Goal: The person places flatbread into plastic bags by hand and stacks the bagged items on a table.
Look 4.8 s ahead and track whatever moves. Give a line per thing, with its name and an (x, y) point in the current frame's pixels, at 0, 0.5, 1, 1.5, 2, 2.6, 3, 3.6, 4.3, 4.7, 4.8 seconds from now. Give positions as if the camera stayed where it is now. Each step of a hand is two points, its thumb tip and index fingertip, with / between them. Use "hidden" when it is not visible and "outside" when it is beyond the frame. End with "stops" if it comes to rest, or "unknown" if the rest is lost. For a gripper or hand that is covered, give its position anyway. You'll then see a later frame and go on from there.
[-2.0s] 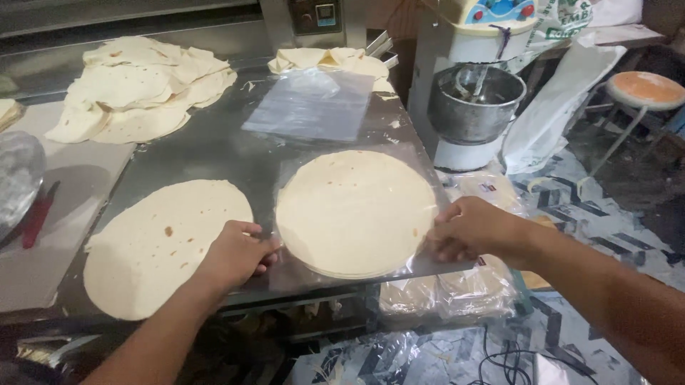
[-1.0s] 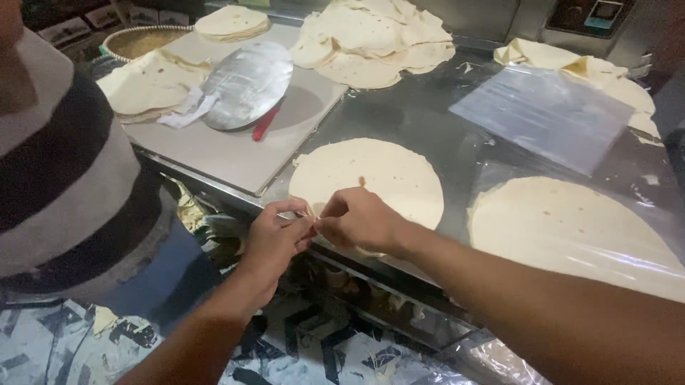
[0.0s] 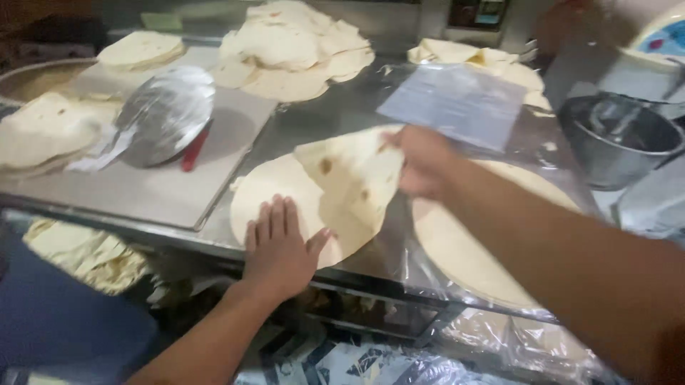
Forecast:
round flatbread with brown spots: (351, 180) (550, 105) (643, 171) (535, 237) (535, 245) (541, 254) stops
clear plastic sheet: hidden hidden hidden hidden hidden hidden (495, 111) (469, 112) (527, 97) (512, 198) (508, 235)
left hand: (327, 230)/(287, 195) (441, 168)/(450, 209) (523, 140)/(521, 148) (441, 223)/(425, 209) (456, 199)/(434, 170) (433, 197)/(418, 186) (383, 198)/(384, 197) (385, 214)/(391, 212) (479, 156)/(496, 204) (457, 216)/(462, 225) (448, 227)/(457, 235)
right hand: (388, 136)/(374, 141) (627, 52)/(577, 59) outside (609, 262)/(597, 270) (579, 262)/(617, 257) (533, 180)/(539, 188) (514, 139)/(521, 145) (535, 135)/(541, 138) (657, 24)/(617, 33) (612, 187)/(592, 188) (597, 193)/(584, 194)

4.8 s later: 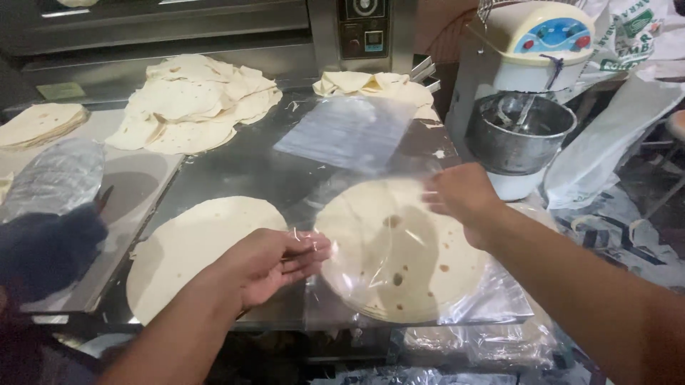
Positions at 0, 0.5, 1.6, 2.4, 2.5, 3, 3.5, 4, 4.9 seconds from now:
clear plastic sheet: (369, 230) (290, 255) (190, 221) (406, 219) (413, 215) (404, 221) (407, 237) (406, 243) (374, 218)
left hand: (309, 235)/(324, 240) (260, 198)/(283, 236) (142, 183)/(168, 187) (369, 160)/(373, 165) (365, 168)/(368, 170) (354, 186)/(356, 192) (330, 255)/(327, 257) (325, 302)/(310, 282) (145, 301)/(145, 289)
right hand: (435, 178)/(430, 181) (273, 230)/(289, 253) (264, 163)/(283, 232) (470, 172)/(463, 181) (477, 173)/(473, 179) (476, 184)/(471, 188) (491, 238)/(485, 247) (499, 264)/(494, 275) (190, 278)/(212, 272)

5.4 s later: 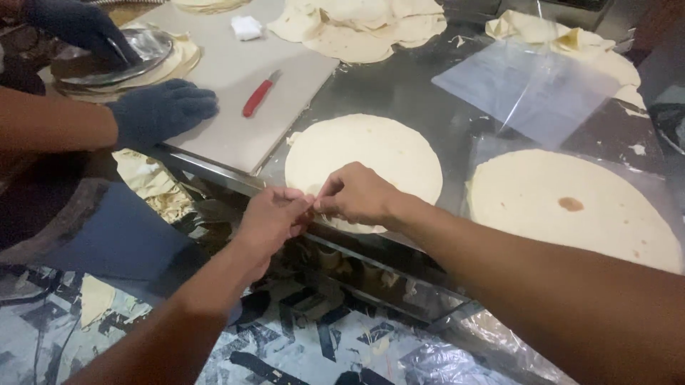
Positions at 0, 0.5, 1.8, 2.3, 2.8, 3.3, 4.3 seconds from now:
plain round flatbread: (364, 169) (366, 167) (365, 166) (398, 165) (672, 111) outside (594, 262)
left hand: (308, 198)/(305, 198) (306, 206)/(304, 198) (310, 198)/(302, 186) (373, 188)/(336, 151) (412, 182)/(378, 155) (660, 205)/(636, 256) (518, 232)/(486, 212)
right hand: (319, 206)/(324, 208) (325, 208)/(329, 215) (387, 131)/(404, 127) (450, 125)/(433, 122) outside outside (683, 311)/outside

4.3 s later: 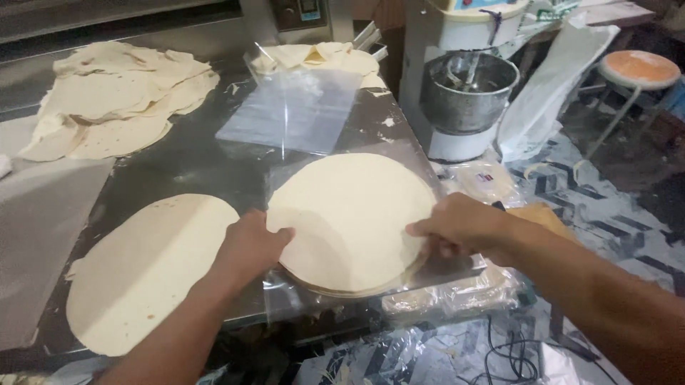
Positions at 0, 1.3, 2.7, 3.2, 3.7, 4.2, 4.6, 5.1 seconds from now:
lightly speckled round flatbread: (150, 269) (150, 269) (150, 269) (150, 269) (150, 269) (150, 269) (147, 252) (145, 255)
clear plastic sheet: (291, 107) (224, 179) (346, 222) (350, 221) (349, 223) (336, 210) stops
left hand: (291, 230)/(268, 226) (194, 161)/(223, 173) (272, 233)/(276, 248) (268, 277)/(275, 286) (275, 286)/(275, 301) (104, 335)/(94, 351) (76, 323)/(75, 315) (79, 325)/(70, 328)
right hand: (413, 222)/(430, 235) (226, 216)/(226, 205) (415, 192)/(414, 203) (430, 235)/(427, 246) (434, 234)/(432, 243) (336, 195)/(349, 188) (90, 308)/(125, 306) (85, 315)/(109, 323)

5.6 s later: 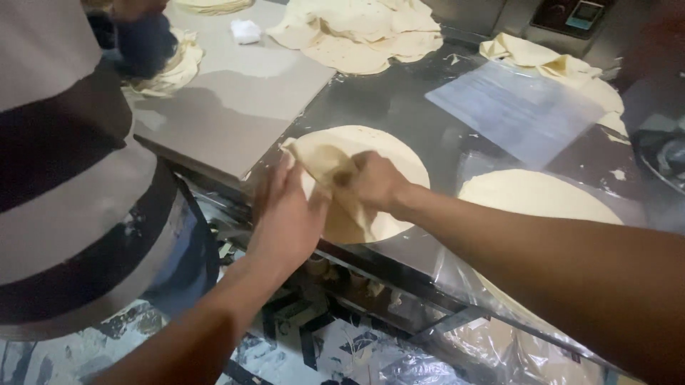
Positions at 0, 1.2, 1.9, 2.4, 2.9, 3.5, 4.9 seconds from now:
lightly speckled round flatbread: (334, 182) (656, 207) (615, 284) (606, 287) stops
clear plastic sheet: hidden hidden (614, 141) (614, 141) (614, 141) (567, 117) (577, 222)
left hand: (322, 195)/(290, 158) (559, 189)/(564, 238) (534, 252)/(517, 253) (511, 254)/(485, 246) (506, 233)/(483, 215) (453, 197)/(452, 199) (488, 166)/(494, 214)
right hand: (339, 171)/(351, 178) outside outside/(684, 358) outside/(683, 376) (674, 250)/(683, 270) (536, 150)/(551, 148) (580, 261)/(570, 255)

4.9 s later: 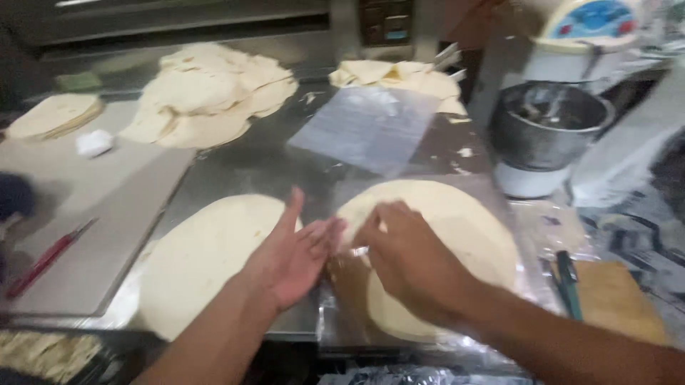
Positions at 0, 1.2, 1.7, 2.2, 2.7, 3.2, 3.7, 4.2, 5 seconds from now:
pale round flatbread: (214, 262) (214, 262) (214, 262) (214, 262) (214, 262) (214, 262) (214, 262) (224, 249) (226, 251)
clear plastic sheet: (348, 219) (422, 243) (417, 170) (423, 251) (423, 257) (428, 252) (418, 227) stops
left hand: (289, 195)/(331, 226) (346, 202)/(365, 216) (360, 150)/(362, 146) (360, 235)/(355, 244) (357, 215)/(340, 210) (349, 277)/(333, 263) (210, 303)/(164, 305) (174, 301)/(178, 294) (146, 288)/(162, 284)
right hand: (374, 247)/(362, 246) (489, 200)/(458, 198) (505, 153)/(477, 152) (511, 231)/(505, 234) (527, 286)/(517, 295) (531, 289)/(518, 299) (442, 239)/(461, 231) (191, 299)/(215, 296) (166, 270)/(187, 278)

